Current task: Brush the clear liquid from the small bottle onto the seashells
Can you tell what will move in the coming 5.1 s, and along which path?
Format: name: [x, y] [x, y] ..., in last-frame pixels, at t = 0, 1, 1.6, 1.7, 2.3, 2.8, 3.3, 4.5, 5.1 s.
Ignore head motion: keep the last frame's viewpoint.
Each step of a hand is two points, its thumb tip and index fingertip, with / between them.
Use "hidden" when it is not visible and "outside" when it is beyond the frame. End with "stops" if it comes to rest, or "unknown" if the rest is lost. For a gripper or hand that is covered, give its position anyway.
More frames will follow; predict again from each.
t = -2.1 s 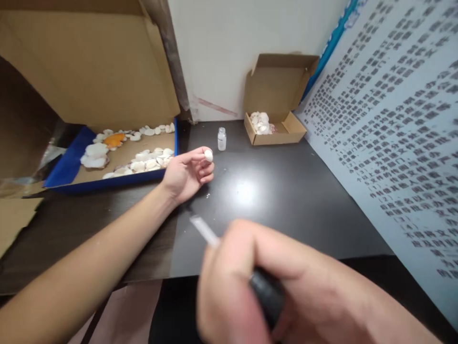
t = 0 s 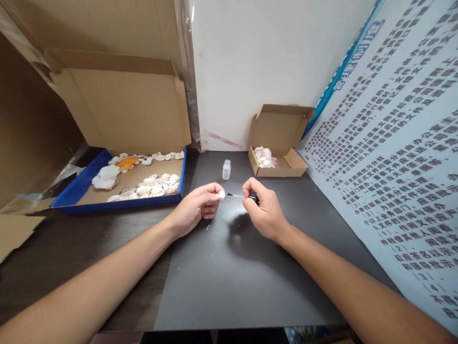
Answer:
right hand: [245, 202]/[249, 201] [241, 199]/[246, 201] [243, 199]/[248, 201] [239, 202]/[245, 203] [237, 204]/[239, 204] stops

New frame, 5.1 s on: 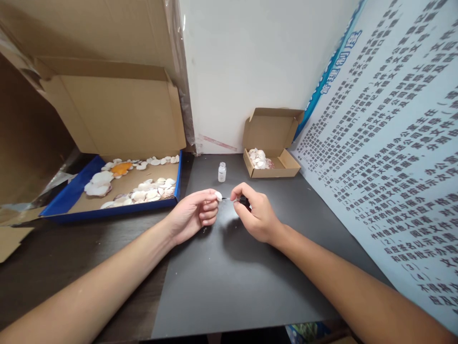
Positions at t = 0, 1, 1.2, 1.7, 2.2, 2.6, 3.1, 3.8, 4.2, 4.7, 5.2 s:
black bottle cap with brush: [240, 200] [247, 193] [244, 198] [243, 200] [246, 194] [242, 200] [243, 198] [241, 200] [240, 201] [242, 200] [239, 210]
left hand: [220, 197]/[215, 201] [227, 200]/[220, 203] [228, 200]/[221, 203] [228, 203]/[221, 205] [227, 201]/[220, 206] [220, 204]/[217, 204] [220, 203]/[218, 205] [220, 204]/[216, 205] [221, 197]/[214, 201] stops
right hand: [237, 205]/[234, 203] [247, 199]/[249, 200] [246, 204]/[247, 205] [244, 204]/[245, 206] [246, 200]/[248, 202] [243, 205]/[245, 205] [243, 203]/[246, 205] [242, 206]/[242, 207] [241, 208]/[243, 209] [236, 206]/[241, 209] [233, 207]/[247, 216]

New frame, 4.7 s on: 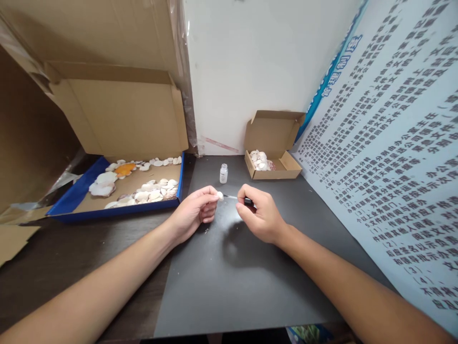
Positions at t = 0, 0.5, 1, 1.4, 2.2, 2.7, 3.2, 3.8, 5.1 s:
black bottle cap with brush: [243, 201] [241, 210] [242, 205] [243, 206] [246, 203] [244, 204] [247, 199] [245, 205] [245, 206]
left hand: [221, 197]/[214, 201] [221, 198]/[216, 202] [221, 201]/[216, 203] [221, 201]/[217, 204] [224, 200]/[219, 204] [227, 203]/[222, 205] stops
right hand: [237, 206]/[243, 209] [235, 207]/[249, 217] [236, 206]/[243, 215] [236, 206]/[243, 215] [240, 203]/[247, 214] [238, 204]/[245, 214] [242, 198]/[248, 207] [239, 204]/[247, 216] [239, 204]/[247, 216]

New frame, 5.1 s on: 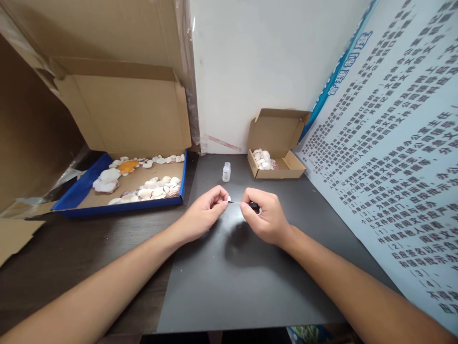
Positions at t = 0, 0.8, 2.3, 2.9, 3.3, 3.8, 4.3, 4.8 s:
small white seashell: [228, 199] [222, 194] [220, 190] [219, 189] [221, 190] [223, 193] stops
black bottle cap with brush: [248, 204] [245, 200] [234, 202] [235, 201] [236, 201] [238, 202] stops
left hand: [231, 200]/[227, 204] [223, 195]/[220, 198] [221, 191]/[204, 199] [220, 190]/[204, 198] [221, 191]/[206, 199] [223, 193]/[219, 197] stops
right hand: [243, 202]/[251, 214] [243, 203]/[245, 212] [238, 209]/[237, 219] [240, 208]/[239, 218] [239, 207]/[240, 215] [242, 209]/[243, 218] [243, 208]/[244, 218] [241, 206]/[242, 213]

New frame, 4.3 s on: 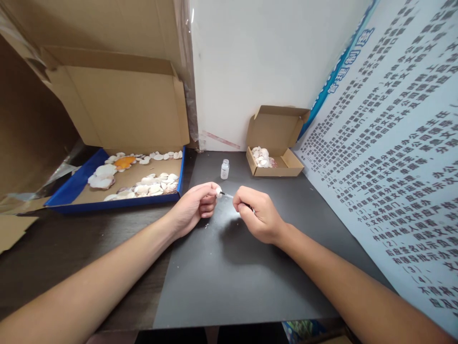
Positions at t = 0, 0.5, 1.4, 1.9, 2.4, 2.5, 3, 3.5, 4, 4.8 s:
small white seashell: [218, 190] [220, 192] [221, 194] [222, 194] [224, 197] [224, 197] [224, 198] [224, 199] [225, 200] [227, 197]
left hand: [220, 192]/[216, 194] [220, 194]/[217, 196] [223, 199]/[220, 198] [225, 198]/[220, 198] [225, 198]/[222, 203] [225, 199]/[222, 203] [226, 198]/[222, 203] [229, 198]/[223, 204] [228, 203]/[224, 207] [230, 199]/[225, 203]
right hand: [240, 206]/[241, 215] [238, 204]/[240, 211] [237, 206]/[238, 213] [238, 208]/[239, 214] [242, 205]/[244, 213] [240, 207]/[243, 213] [240, 206]/[242, 213] [241, 204]/[243, 212] [239, 206]/[242, 215] [242, 197]/[244, 205]

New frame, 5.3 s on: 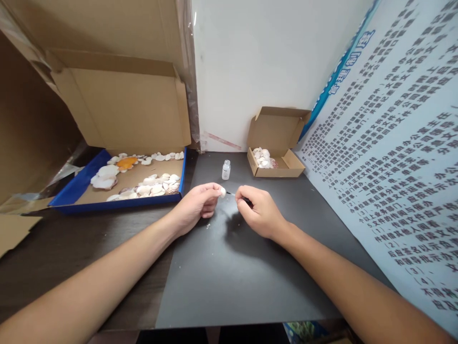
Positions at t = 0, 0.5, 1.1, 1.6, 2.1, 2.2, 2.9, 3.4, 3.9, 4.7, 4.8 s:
black bottle cap with brush: [243, 199] [238, 203] [237, 204] [237, 206] [237, 207] [238, 207] [239, 207] [236, 196] [238, 205] [243, 208] [244, 206]
left hand: [226, 192]/[221, 196] [223, 188]/[214, 196] [222, 186]/[208, 195] [221, 184]/[210, 194] [223, 186]/[215, 195] [222, 186]/[216, 194] [226, 189]/[220, 194] [222, 185]/[216, 192] [224, 187]/[218, 196] [228, 192]/[222, 199] [228, 194]/[223, 200]
right hand: [241, 202]/[242, 209] [235, 210]/[237, 217] [232, 212]/[235, 217] [231, 216]/[234, 219] [231, 212]/[238, 219] [234, 210]/[240, 217] [232, 211]/[241, 219] [232, 197]/[244, 206] [233, 206]/[245, 216] [236, 210]/[248, 217] [238, 207]/[251, 214]

